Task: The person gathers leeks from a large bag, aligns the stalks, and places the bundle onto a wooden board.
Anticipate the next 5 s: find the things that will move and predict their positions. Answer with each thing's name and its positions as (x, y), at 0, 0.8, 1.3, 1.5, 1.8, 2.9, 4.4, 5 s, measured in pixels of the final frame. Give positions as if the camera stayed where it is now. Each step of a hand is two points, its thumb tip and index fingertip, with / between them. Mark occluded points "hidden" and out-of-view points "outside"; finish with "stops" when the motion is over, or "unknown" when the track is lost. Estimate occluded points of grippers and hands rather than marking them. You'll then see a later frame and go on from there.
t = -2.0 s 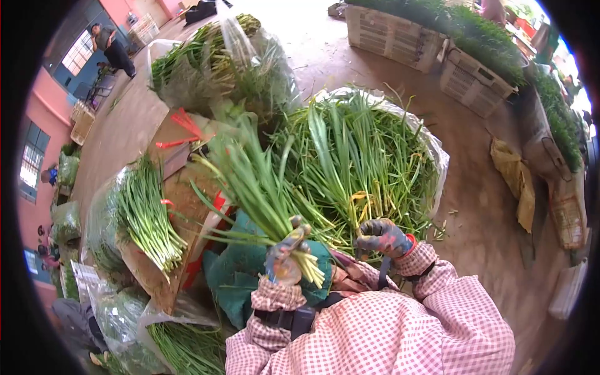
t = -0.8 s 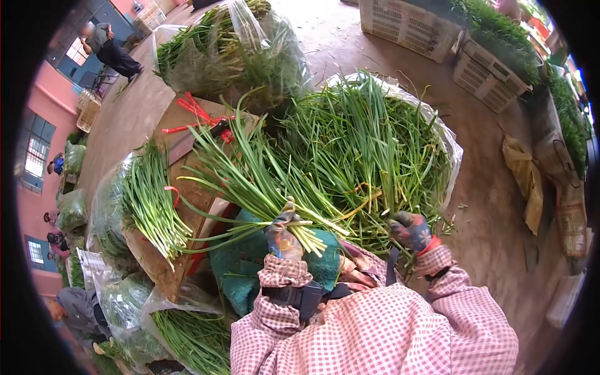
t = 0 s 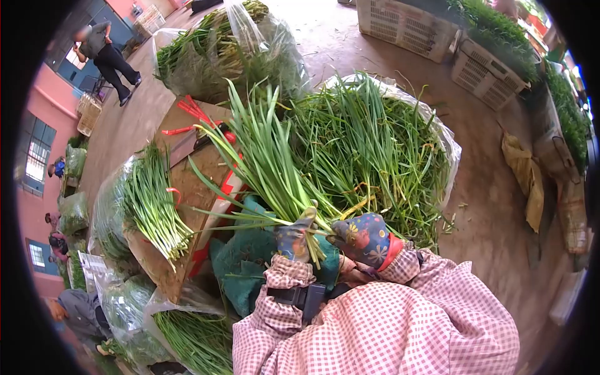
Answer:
bunch of green leeks: (276, 180) (262, 183) (263, 187) (256, 179) (260, 177) (262, 181) (274, 183) (263, 178)
left hand: (295, 219)/(308, 214) (285, 223)/(293, 207) (284, 217)/(289, 208) (291, 230)/(299, 208) (296, 224)/(301, 220) (285, 225)/(289, 195) (295, 216)/(302, 207) (293, 223)/(300, 209)
right hand: (335, 239)/(342, 234) (331, 215)/(328, 212) (413, 241)/(412, 232) (364, 234)/(358, 212) (324, 241)/(328, 240) (379, 194)/(386, 195) (340, 239)/(333, 232) (329, 220)/(326, 217)

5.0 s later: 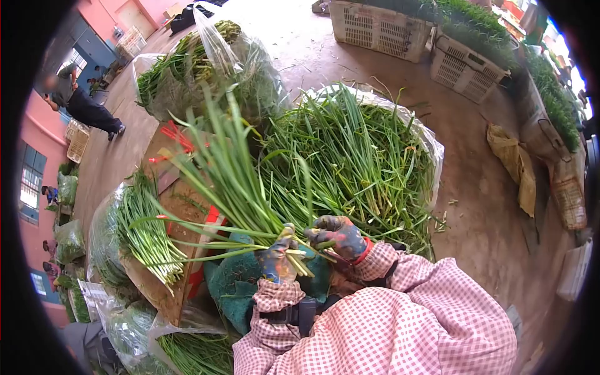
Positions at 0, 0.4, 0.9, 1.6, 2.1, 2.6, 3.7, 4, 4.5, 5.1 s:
bunch of green leeks: (246, 200) (230, 205) (237, 202) (258, 194) (249, 195) (230, 206) (229, 212) (240, 201) (223, 210) (245, 203)
left hand: (280, 241)/(286, 227) (266, 249)/(257, 218) (274, 235)/(276, 224) (286, 239)/(279, 222) (272, 235)/(275, 214) (258, 247)/(259, 217) (258, 240)/(265, 224) (274, 235)/(279, 223) (257, 245)/(253, 220) (261, 246)/(272, 226)
right hand: (313, 236)/(311, 233) (374, 230)/(377, 221) (328, 253)/(332, 251) (319, 262)/(315, 258) (372, 202)/(380, 201) (352, 217)/(347, 220) (362, 223)/(362, 230) (303, 238)/(303, 225) (366, 236)/(364, 231) (307, 251)/(312, 247)

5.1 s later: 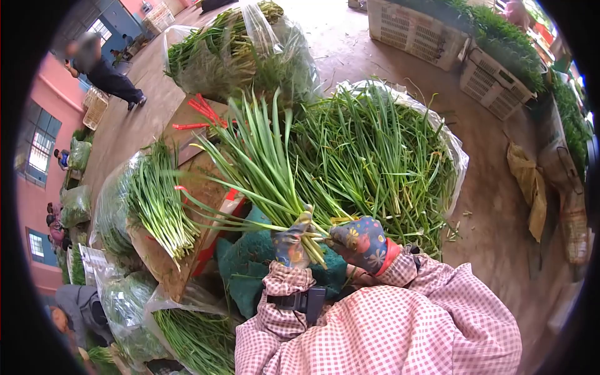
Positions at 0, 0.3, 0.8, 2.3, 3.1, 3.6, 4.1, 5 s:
bunch of green leeks: (274, 183) (267, 186) (251, 177) (268, 178) (279, 188) (269, 185) (281, 185) (257, 187)
left hand: (283, 230)/(296, 210) (277, 221)/(296, 205) (292, 226)/(287, 195) (293, 225)/(299, 197) (303, 224)/(312, 218) (285, 234)/(306, 215) (301, 227)/(314, 216) (280, 223)/(288, 204)
right hand: (332, 239)/(338, 236) (333, 236)/(329, 239) (356, 236)/(353, 241) (405, 190)/(405, 195) (343, 250)/(341, 250) (358, 259)/(356, 258) (320, 201)/(317, 203) (377, 249)/(373, 245)

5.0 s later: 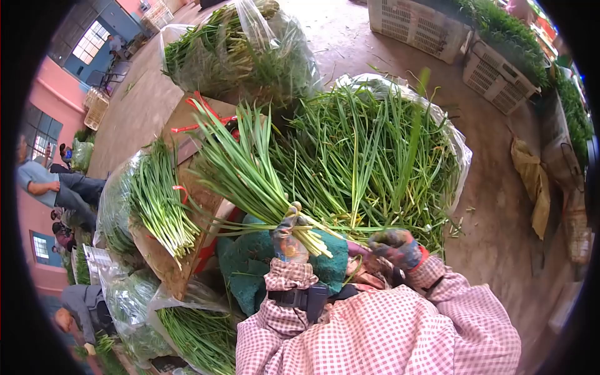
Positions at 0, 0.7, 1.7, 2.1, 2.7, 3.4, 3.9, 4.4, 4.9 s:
bunch of green leeks: (255, 186) (261, 180) (247, 182) (247, 180) (245, 182) (247, 184) (262, 177) (247, 185) (270, 178)
left hand: (278, 222)/(287, 201) (290, 224)/(295, 206) (295, 229)/(297, 211) (277, 228)/(295, 210) (273, 229)/(298, 211) (279, 216)/(298, 210) (296, 221)/(307, 211) (274, 222)/(283, 197) (295, 226)/(300, 203)
right hand: (377, 247)/(373, 244) (340, 238)/(332, 242) (330, 245)/(324, 233) (335, 237)/(323, 242) (343, 244)/(326, 241) (338, 227)/(332, 230) (332, 233)/(331, 225) (370, 232)/(373, 229) (331, 245)/(326, 245)

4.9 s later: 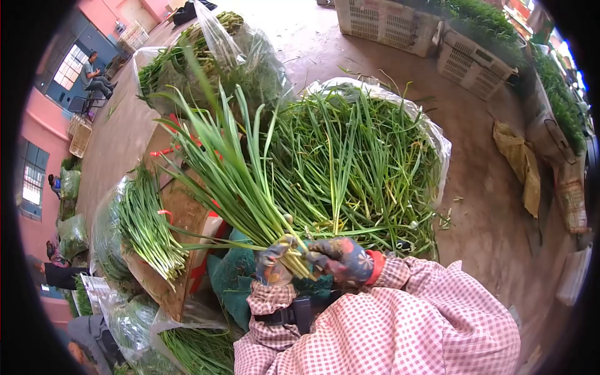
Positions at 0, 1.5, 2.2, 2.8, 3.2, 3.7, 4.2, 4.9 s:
bunch of green leeks: (244, 197) (219, 201) (222, 200) (222, 203) (227, 197) (245, 205) (256, 198) (256, 195)
left hand: (274, 241)/(277, 217) (258, 257)/(260, 225) (255, 256)/(257, 226) (257, 255)/(256, 225) (262, 251)/(261, 221) (274, 254)/(286, 227) (274, 232)/(282, 221) (280, 238)/(292, 229)
right hand: (311, 256)/(307, 257) (341, 232)/(345, 228) (358, 198)/(363, 191) (365, 204)/(374, 204) (378, 193)/(381, 188) (328, 235)/(341, 230) (316, 248)/(319, 247) (317, 261)/(305, 238)

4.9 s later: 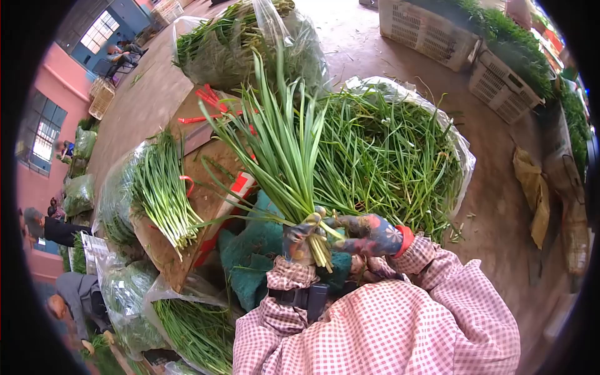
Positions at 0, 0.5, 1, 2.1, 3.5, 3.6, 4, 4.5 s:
bunch of green leeks: (289, 173) (282, 180) (204, 177) (196, 187) (234, 194) (235, 194) (249, 192) (273, 194)
left hand: (303, 221)/(315, 214) (297, 217)/(309, 207) (251, 259)/(258, 243) (269, 266)/(270, 252) (263, 260)/(267, 247) (260, 260)/(266, 247) (274, 258)/(280, 236) (297, 235)/(302, 223)
right hand: (343, 246)/(333, 222) (402, 206)/(398, 202) (355, 213)/(357, 184) (464, 170)/(467, 162) (441, 189)/(440, 189) (433, 194)/(433, 196) (412, 209)/(405, 208) (391, 235)/(392, 217)

